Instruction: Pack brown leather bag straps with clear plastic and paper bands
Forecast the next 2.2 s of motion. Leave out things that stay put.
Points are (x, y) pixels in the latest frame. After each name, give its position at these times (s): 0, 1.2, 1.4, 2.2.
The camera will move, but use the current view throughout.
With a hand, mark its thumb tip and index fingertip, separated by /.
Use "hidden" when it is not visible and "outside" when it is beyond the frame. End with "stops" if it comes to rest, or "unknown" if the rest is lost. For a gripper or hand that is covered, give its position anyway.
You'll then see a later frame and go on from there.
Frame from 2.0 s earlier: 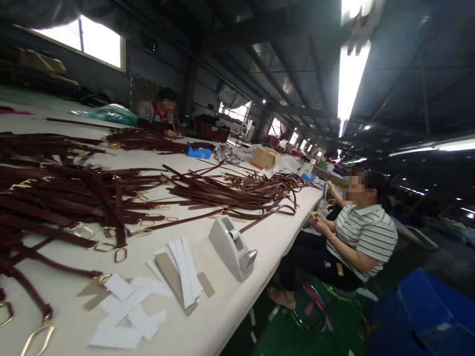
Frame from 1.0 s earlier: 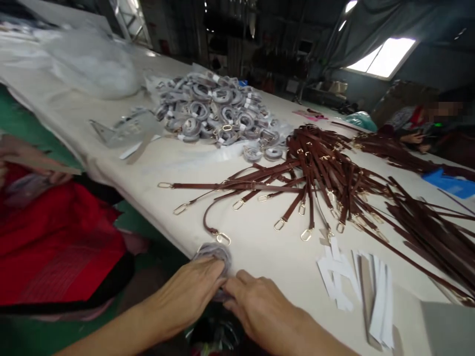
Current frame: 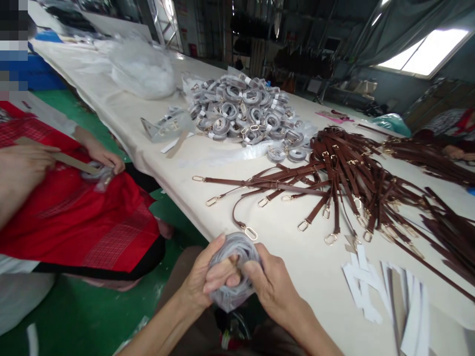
coiled strap in clear plastic: (233, 269) (277, 237) (278, 237) (279, 234)
left hand: (227, 236)/(231, 266) (273, 253)/(281, 245) (272, 256)/(282, 242) (279, 249)/(282, 238)
right hand: (244, 262)/(242, 267) (292, 257)/(282, 243) (291, 254)/(282, 243) (286, 249)/(281, 246)

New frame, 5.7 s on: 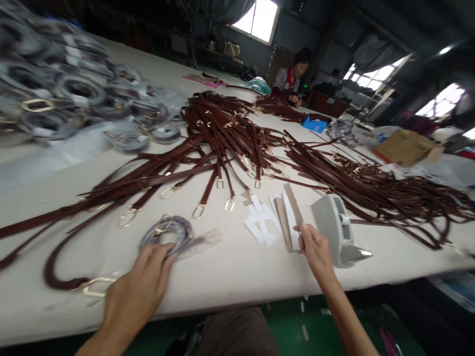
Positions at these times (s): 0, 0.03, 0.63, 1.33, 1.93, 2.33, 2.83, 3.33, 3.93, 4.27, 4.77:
coiled strap in clear plastic: (167, 237) (167, 237) (174, 245) (200, 262) (199, 257) (204, 258) (199, 265) (189, 283) (181, 291) (177, 299) (182, 295)
white and tan paper band: (295, 210) (291, 209) (204, 268) (184, 248) (171, 241) (177, 234) (176, 239) (199, 257) (199, 275) (215, 318) (203, 327)
right hand: (299, 225)/(296, 237) (296, 227)/(291, 238) (221, 284)/(227, 302) (203, 264)/(199, 281) (208, 275)/(208, 280) (207, 280)/(214, 273) (215, 283)/(196, 294) (202, 273)/(203, 280) (193, 282)/(199, 283) (205, 291)/(189, 299) (216, 290)/(190, 286)

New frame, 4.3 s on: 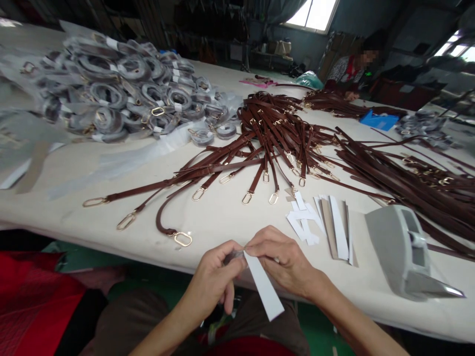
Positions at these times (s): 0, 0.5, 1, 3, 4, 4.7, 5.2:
coiled strap in clear plastic: (235, 258) (238, 256) (252, 239) hidden (288, 242) (275, 247) (271, 262)
white and tan paper band: (263, 284) (253, 287) (251, 251) hidden (288, 245) (281, 244) hidden
left hand: (248, 256)/(243, 269) (247, 249)/(245, 261) (247, 242)/(243, 252) unknown
right hand: (256, 259)/(244, 260) (263, 262)/(245, 251) (253, 249)/(255, 262) (409, 292)/(413, 311) (296, 245)/(294, 260) (297, 257)/(280, 236) (284, 250)/(276, 255)

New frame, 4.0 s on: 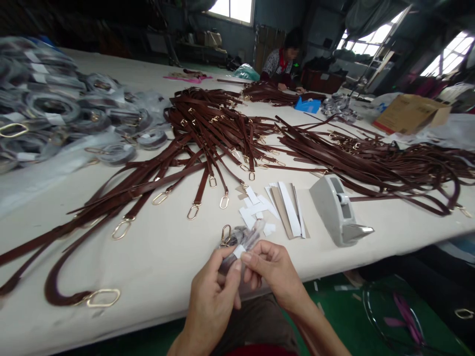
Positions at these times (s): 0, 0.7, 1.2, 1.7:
coiled strap in clear plastic: (239, 249) (225, 262) (229, 277) (220, 265)
white and tan paper band: (240, 252) (230, 255) hidden hidden
left hand: (240, 262)/(235, 258) (233, 253)/(225, 244) (236, 281)/(231, 247) (217, 285)/(219, 267)
right hand: (242, 252)/(249, 265) (248, 263)/(227, 248) (241, 257)/(234, 266) (234, 246)/(230, 254)

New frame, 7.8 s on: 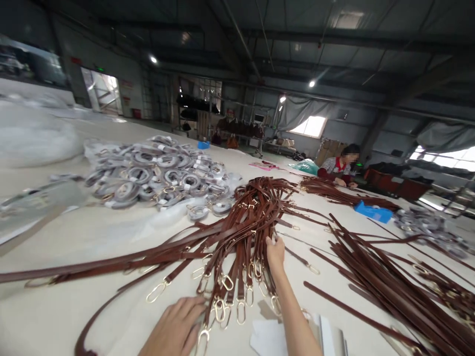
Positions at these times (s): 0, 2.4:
right hand: (266, 235)/(269, 234) (194, 324)/(194, 348)

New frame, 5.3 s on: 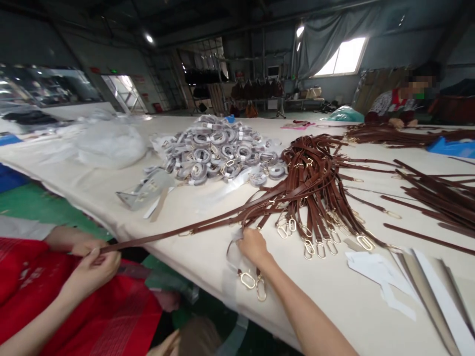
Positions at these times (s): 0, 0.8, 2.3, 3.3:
brown leather strap with gold clasps: (252, 242) (255, 236) (236, 259) (233, 261)
clear plastic sleeve: (237, 334) (206, 328) (199, 334) outside
left hand: (192, 305)/(190, 293) (212, 252)/(210, 265) (214, 325)/(218, 328) (216, 333)/(221, 338)
right hand: (235, 240)/(239, 239) (244, 236)/(245, 246) (223, 254)/(233, 258) (199, 291)/(214, 293)

